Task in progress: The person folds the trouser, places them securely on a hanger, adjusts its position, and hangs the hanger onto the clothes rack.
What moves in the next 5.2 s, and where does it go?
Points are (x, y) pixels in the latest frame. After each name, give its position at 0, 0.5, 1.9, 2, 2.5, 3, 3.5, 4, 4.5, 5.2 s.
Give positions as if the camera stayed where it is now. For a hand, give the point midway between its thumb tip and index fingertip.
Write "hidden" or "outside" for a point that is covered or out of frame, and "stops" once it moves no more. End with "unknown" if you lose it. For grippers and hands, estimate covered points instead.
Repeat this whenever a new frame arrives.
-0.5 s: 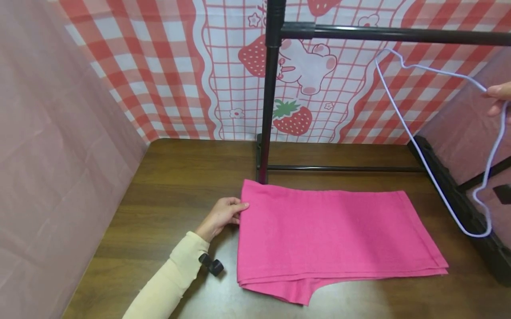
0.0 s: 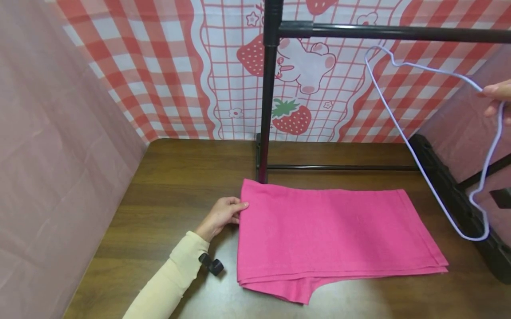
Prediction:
pink trousers: (335, 236) (335, 237) (336, 238) (335, 237) (333, 241) (332, 243) (335, 239) (330, 242) stops
lavender wire hanger: hidden (431, 152) (309, 219) (305, 220) (298, 225) stops
left hand: (252, 206) (252, 207) (252, 210) (251, 210) (254, 211) (256, 210) (256, 209) (256, 208) (272, 208) (294, 238)

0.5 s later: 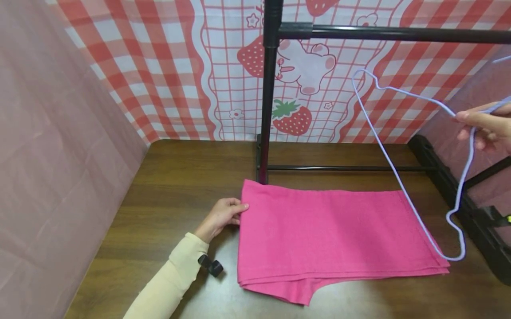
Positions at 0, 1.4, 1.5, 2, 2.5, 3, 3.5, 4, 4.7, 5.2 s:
lavender wire hanger: (431, 152) (309, 219) (305, 221) (299, 226) (295, 226) (296, 221) (294, 225) (295, 225) stops
left hand: (252, 208) (252, 211) (252, 211) (254, 212) (256, 211) (256, 209) (257, 209) (272, 208) (294, 239) (294, 234)
right hand: (459, 115) (329, 197) (325, 201) (316, 208) (311, 209) (312, 204) (309, 208) stops

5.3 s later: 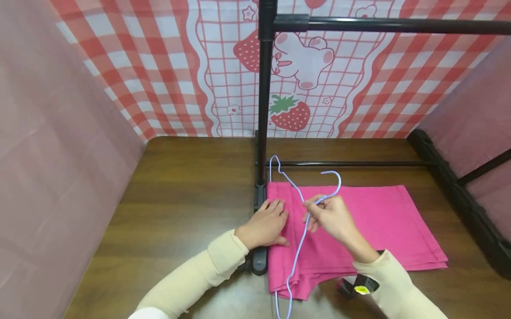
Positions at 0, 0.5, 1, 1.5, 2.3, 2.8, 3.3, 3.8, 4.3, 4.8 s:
pink trousers: (329, 243) (327, 243) (328, 244) (330, 243) (329, 243) (352, 229) stops
lavender wire hanger: (296, 222) (296, 226) (297, 226) (298, 226) (296, 226) (290, 226) (281, 226) (261, 228) (251, 228) (252, 225)
left hand: (293, 226) (290, 214) (292, 246) (296, 250) (291, 248) (276, 208) (261, 196) stops
right hand: (308, 206) (306, 208) (307, 208) (307, 209) (305, 209) (297, 214) (285, 213) (262, 227) (266, 228) (298, 212)

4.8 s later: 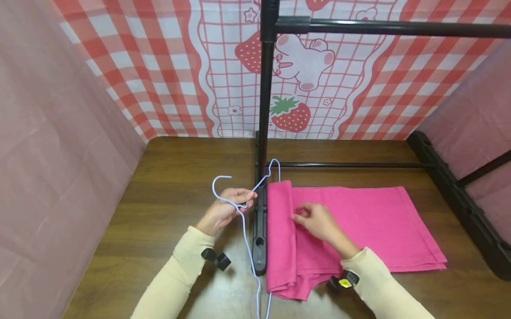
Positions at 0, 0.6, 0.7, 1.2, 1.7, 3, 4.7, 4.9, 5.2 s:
pink trousers: (350, 229) (347, 228) (346, 228) (341, 221) (304, 231) hidden hidden (338, 227) (336, 229)
lavender wire hanger: (252, 225) (256, 219) (256, 220) (257, 218) (260, 219) (273, 214) (279, 212) stops
left hand: (260, 196) (262, 191) (262, 192) (262, 189) (268, 190) (272, 185) (285, 183) stops
right hand: (298, 212) (284, 218) (282, 217) (274, 201) (282, 177) unknown

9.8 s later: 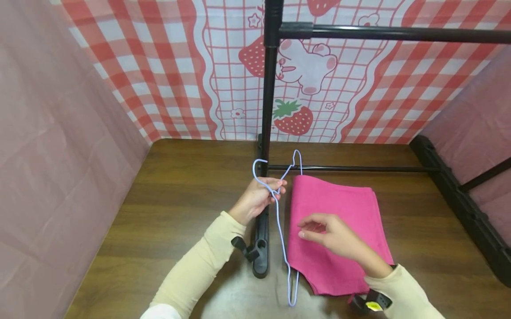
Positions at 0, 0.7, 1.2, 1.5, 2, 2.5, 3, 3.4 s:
pink trousers: (340, 226) (340, 230) (339, 230) (339, 230) (339, 218) (315, 227) (312, 197) (321, 187)
lavender wire hanger: (283, 213) (284, 213) (286, 211) (287, 211) (295, 202) (323, 181) (355, 140) (359, 126)
left hand: (289, 184) (290, 184) (293, 184) (295, 179) (302, 165) (319, 136) (338, 81) (336, 69)
right hand: (302, 229) (285, 227) (282, 227) (283, 229) (293, 224) (321, 199) (363, 138) (366, 116)

